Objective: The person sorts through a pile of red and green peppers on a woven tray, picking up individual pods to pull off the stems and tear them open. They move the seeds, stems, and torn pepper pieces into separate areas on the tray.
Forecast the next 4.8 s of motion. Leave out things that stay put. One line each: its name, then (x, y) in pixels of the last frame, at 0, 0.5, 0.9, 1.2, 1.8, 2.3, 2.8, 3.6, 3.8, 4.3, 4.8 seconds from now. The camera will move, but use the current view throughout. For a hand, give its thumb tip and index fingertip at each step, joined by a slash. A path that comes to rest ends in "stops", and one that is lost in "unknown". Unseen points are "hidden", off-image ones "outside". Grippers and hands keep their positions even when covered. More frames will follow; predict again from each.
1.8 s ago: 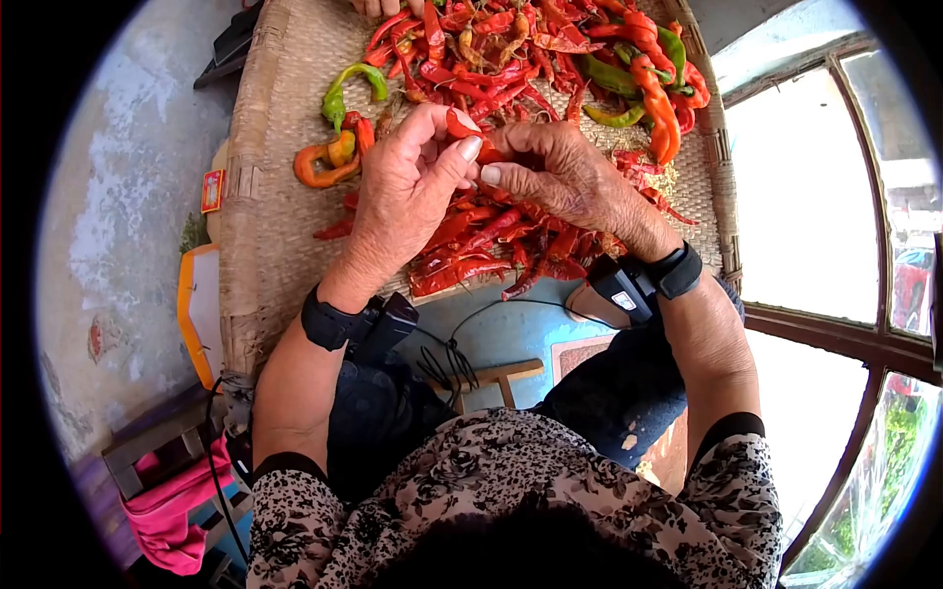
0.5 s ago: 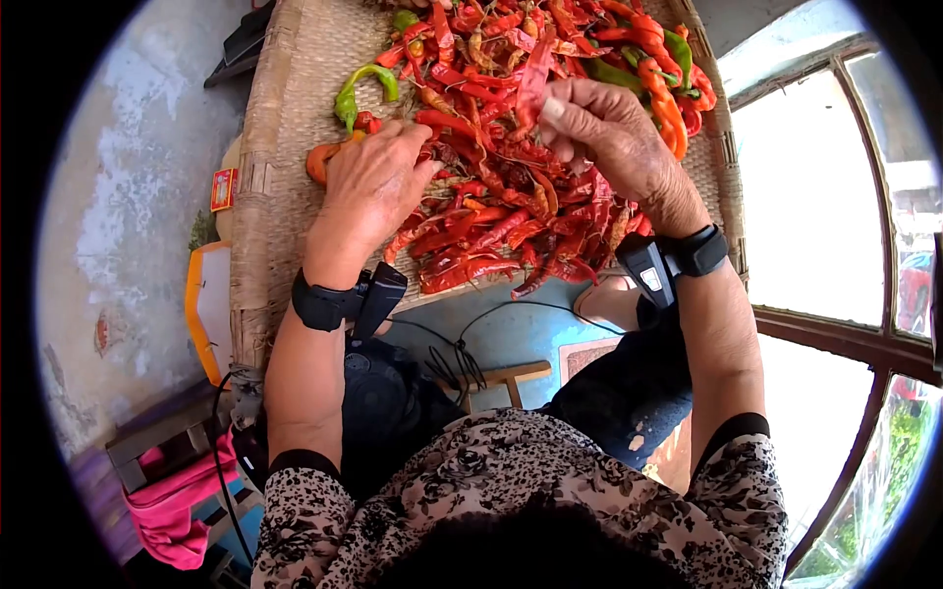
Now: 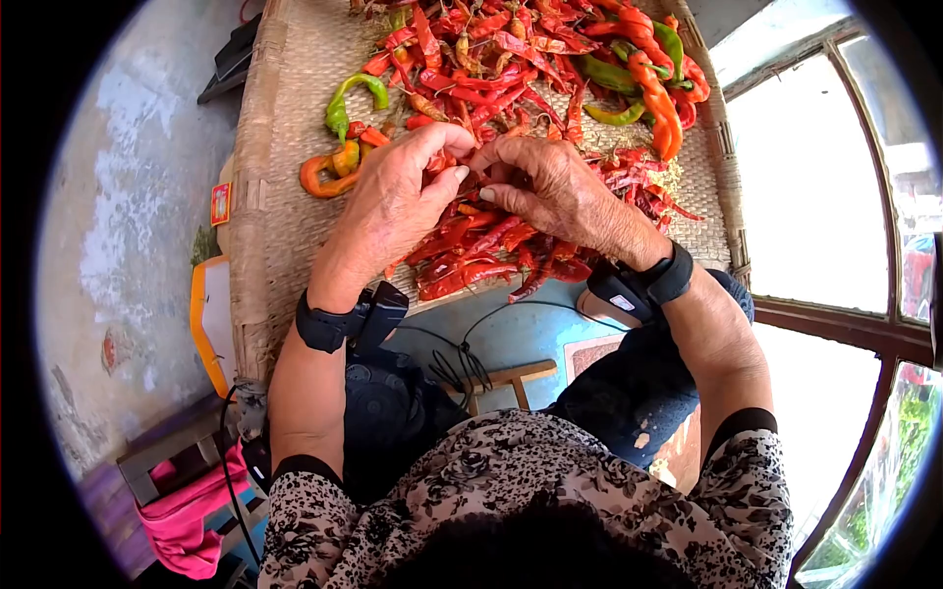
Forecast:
small dried red pepper: (454, 166) (477, 174) hidden hidden hidden hidden hidden hidden hidden hidden hidden
dark red pepper pod: hidden hidden hidden (469, 158) (453, 151) (485, 185) hidden hidden hidden hidden hidden
slender red pepper: hidden hidden hidden hidden hidden hidden hidden (461, 177) (479, 170) (491, 211) hidden
smooth bright red pepper: (374, 137) (374, 137) (374, 137) (374, 137) (374, 137) (374, 137) (374, 137) (374, 137) (374, 137) (368, 138) (441, 138)
left hand: (459, 170)/(462, 142) (461, 141)/(455, 110) (445, 176)/(465, 120) (443, 177)/(460, 146) (455, 143)/(459, 119) (451, 143)/(455, 122) (449, 171)/(455, 156) (439, 177)/(458, 148) (455, 165)/(475, 142) (407, 165)/(403, 139) (448, 170)/(454, 152)
right hand: (486, 190)/(480, 167) (496, 189)/(501, 177) (523, 124)/(522, 94) (509, 152)/(503, 129) (492, 160)/(488, 128) (512, 222)/(519, 213) (497, 170)/(490, 153) (561, 65)/(544, 54) (497, 153)/(496, 130) (523, 211)/(514, 203) (520, 143)/(509, 120)

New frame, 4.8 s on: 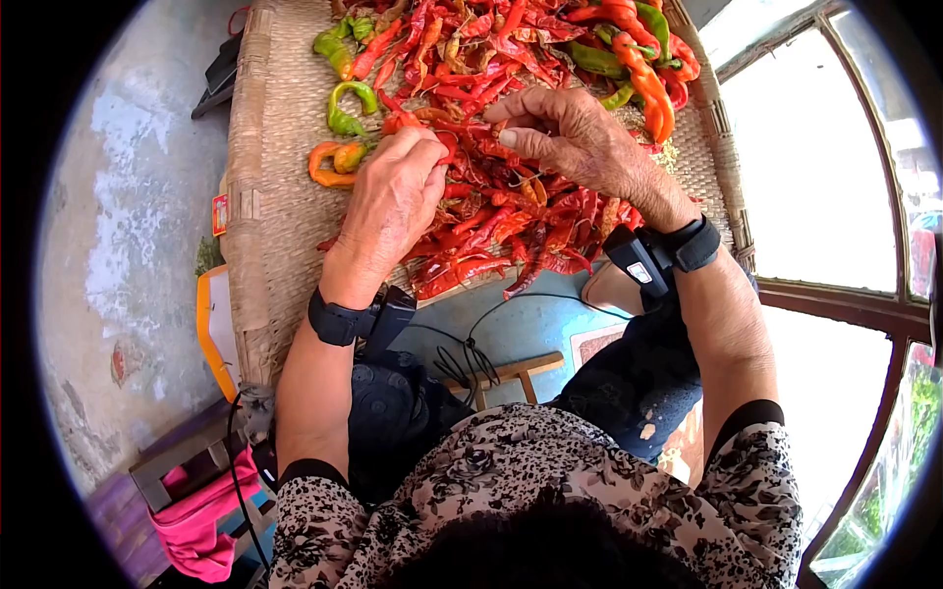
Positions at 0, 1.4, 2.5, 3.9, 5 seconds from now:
smooth bright red pepper: (420, 135) (473, 148) (616, 23) hidden hidden
pile of dried red peppers: (508, 224) (508, 224) (508, 224) (472, 210) (461, 175)
left hand: (434, 167)/(438, 148) (460, 148)/(463, 140) (455, 149)/(467, 112) (487, 280)/(527, 237) (454, 189)/(472, 165)
right hand: (501, 134)/(491, 112) (478, 163)/(467, 128) (611, 20)/(589, 26) (552, 64)/(539, 73) (546, 90)/(538, 84)

